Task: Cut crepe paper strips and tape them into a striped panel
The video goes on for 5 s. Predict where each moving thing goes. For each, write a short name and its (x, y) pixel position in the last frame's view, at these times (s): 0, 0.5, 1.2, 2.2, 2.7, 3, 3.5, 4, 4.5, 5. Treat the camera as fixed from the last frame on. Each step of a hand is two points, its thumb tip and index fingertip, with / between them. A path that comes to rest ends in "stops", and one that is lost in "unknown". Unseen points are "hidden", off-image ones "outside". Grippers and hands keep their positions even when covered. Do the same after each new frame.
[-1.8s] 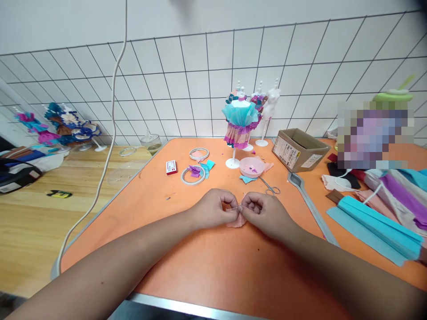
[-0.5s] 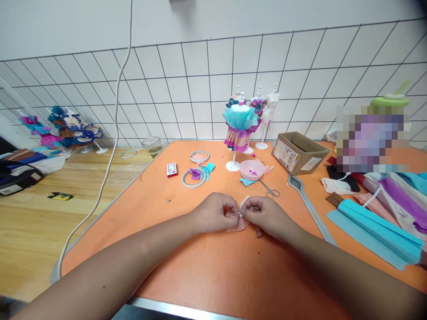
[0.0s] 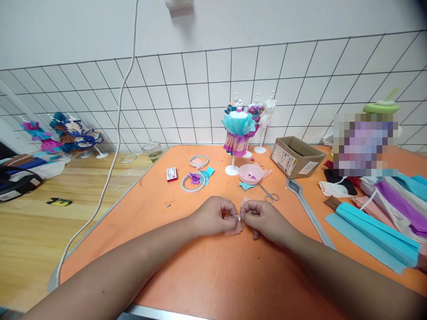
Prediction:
pink crepe paper strip: (236, 228) (233, 220) (225, 227) (223, 216) (220, 216) (220, 216) (224, 222) (231, 219) (235, 223) (225, 220)
white tape backing strip: (238, 217) (239, 211) (242, 222) (259, 207) (266, 198) (266, 196) (266, 190) stops
left hand: (234, 221)/(235, 225) (236, 214)/(233, 217) (230, 223)/(225, 222) (212, 216)/(212, 214) (211, 213)/(211, 211) (208, 210)/(209, 209) (211, 214)/(212, 213) (218, 213)/(221, 212) (224, 216)/(223, 207) (226, 215)/(225, 206)
right hand: (242, 219)/(242, 220) (240, 212)/(242, 214) (249, 224)/(249, 224) (277, 205)/(282, 207) (289, 198)/(290, 201) (297, 198)/(291, 196) (260, 192)/(241, 191) (256, 221)/(247, 203) (266, 223)/(261, 212) (248, 229)/(234, 227)

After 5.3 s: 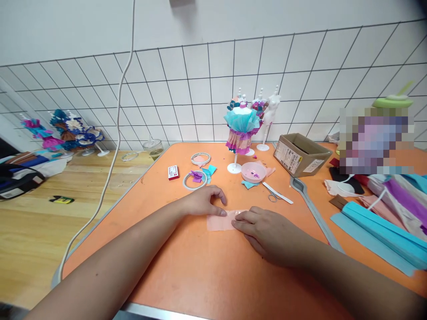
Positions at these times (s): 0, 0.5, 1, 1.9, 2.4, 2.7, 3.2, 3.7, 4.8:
pink crepe paper strip: (227, 221) (235, 217) (235, 218) (241, 221) stops
light blue crepe paper strip: (249, 184) (249, 184) (249, 184) (249, 184) (249, 184) (245, 181) (239, 189) (242, 206) (242, 202)
left hand: (225, 216)/(225, 205) (222, 221)/(226, 219) (223, 214)/(225, 217) (205, 177)/(207, 168) (204, 174)/(209, 166) (223, 209)/(234, 207) (234, 190)/(236, 174) (245, 215)/(240, 217) (224, 198)/(220, 199)
right hand: (250, 234)/(235, 230) (255, 227)/(250, 234) (258, 221)/(252, 227) (261, 213)/(251, 215) (256, 205)/(252, 204) (251, 196)/(244, 188) (268, 184)/(251, 184) (247, 209)/(247, 200) (266, 201)/(261, 190)

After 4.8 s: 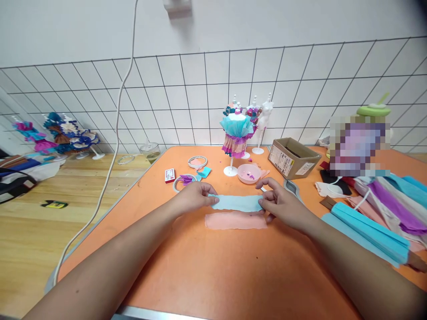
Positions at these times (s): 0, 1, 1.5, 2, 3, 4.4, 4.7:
light blue crepe paper strip: (238, 204) (231, 211) (230, 210) (232, 210) (238, 211) (241, 209) (241, 210)
left hand: (221, 201)/(217, 201) (211, 212)/(205, 201) (211, 211)/(206, 204) (209, 211)/(220, 210) (212, 219)/(224, 220) (230, 226)/(234, 219) (230, 225)/(233, 219)
right hand: (260, 203)/(256, 192) (254, 211)/(246, 210) (253, 211)/(246, 209) (253, 211)/(247, 210) (254, 211)/(248, 210) (268, 213)/(257, 217) (273, 210)/(260, 214)

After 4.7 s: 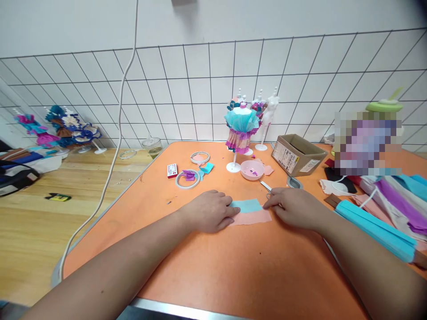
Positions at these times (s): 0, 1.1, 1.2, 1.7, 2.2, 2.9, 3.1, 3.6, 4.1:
light blue crepe paper strip: (245, 206) (233, 205) (234, 205) (239, 201) (240, 206) (243, 203) (240, 198) (242, 201) (253, 213)
left hand: (233, 221)/(236, 215) (214, 213)/(222, 199) (214, 213)/(221, 199) (226, 211)/(231, 208) (224, 205)/(225, 206) (234, 222)/(235, 215) (229, 209)/(230, 211) (233, 218)/(233, 207) (232, 208)/(237, 205)
right hand: (277, 207)/(263, 210) (262, 208)/(250, 205) (261, 213)/(250, 210) (259, 212)/(247, 210) (260, 218)/(251, 215) (255, 216)/(250, 213) (252, 232)/(249, 216) (254, 227)/(254, 217) (261, 214)/(250, 213)

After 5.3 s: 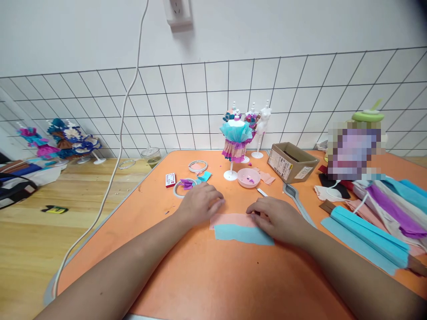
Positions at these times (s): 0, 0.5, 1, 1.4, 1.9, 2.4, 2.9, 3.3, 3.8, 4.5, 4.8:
white double-sided tape roll: (185, 188) (187, 186) (180, 165) (230, 193) (235, 203) (235, 209) (234, 207) (231, 204) (235, 200) (231, 211) (236, 200)
left hand: (222, 201)/(221, 201) (194, 193)/(187, 196) (184, 167)/(185, 163) (234, 215)/(235, 213) (240, 226)/(234, 222) (232, 234)/(229, 205) (241, 236)/(240, 219) (238, 232)/(239, 215) (234, 220)/(245, 211) (227, 218)/(225, 191) (241, 223)/(237, 214)
right hand: (256, 214)/(249, 217) (262, 204)/(257, 208) (261, 205)/(256, 206) (254, 207)/(249, 196) (249, 215)/(244, 189) (252, 209)/(248, 205) (253, 202)/(253, 197) (250, 206)/(251, 199) (248, 211)/(252, 195) (249, 212)/(248, 214) (250, 205)/(248, 210)

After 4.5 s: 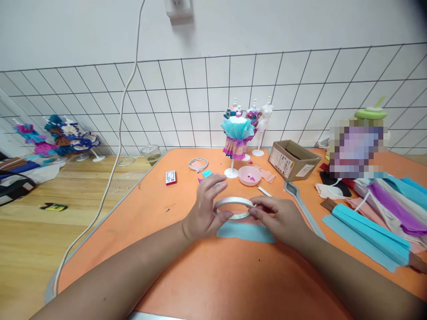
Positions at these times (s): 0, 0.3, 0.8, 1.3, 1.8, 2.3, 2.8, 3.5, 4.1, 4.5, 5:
white double-sided tape roll: (234, 208) (238, 198) (231, 197) (231, 198) (231, 198) (232, 199) (231, 198) (221, 189) (210, 203) (210, 203) (211, 188)
left hand: (229, 216)/(227, 188) (242, 220)/(238, 212) (240, 218)/(235, 212) (240, 218)/(234, 213) (240, 218)/(234, 213) (240, 219)/(237, 212) (239, 217)/(231, 215) (218, 202)/(218, 203) (212, 207)/(201, 214) (207, 209)/(203, 215) (218, 193)/(211, 202)
right hand: (251, 210)/(249, 211) (252, 203)/(250, 207) (251, 208)/(250, 201) (249, 207)/(250, 200) (249, 206)/(250, 200) (249, 207)/(252, 207) (251, 205)/(248, 202) (265, 195)/(265, 199) (268, 213)/(273, 216) (269, 216)/(272, 218) (274, 187)/(273, 173)

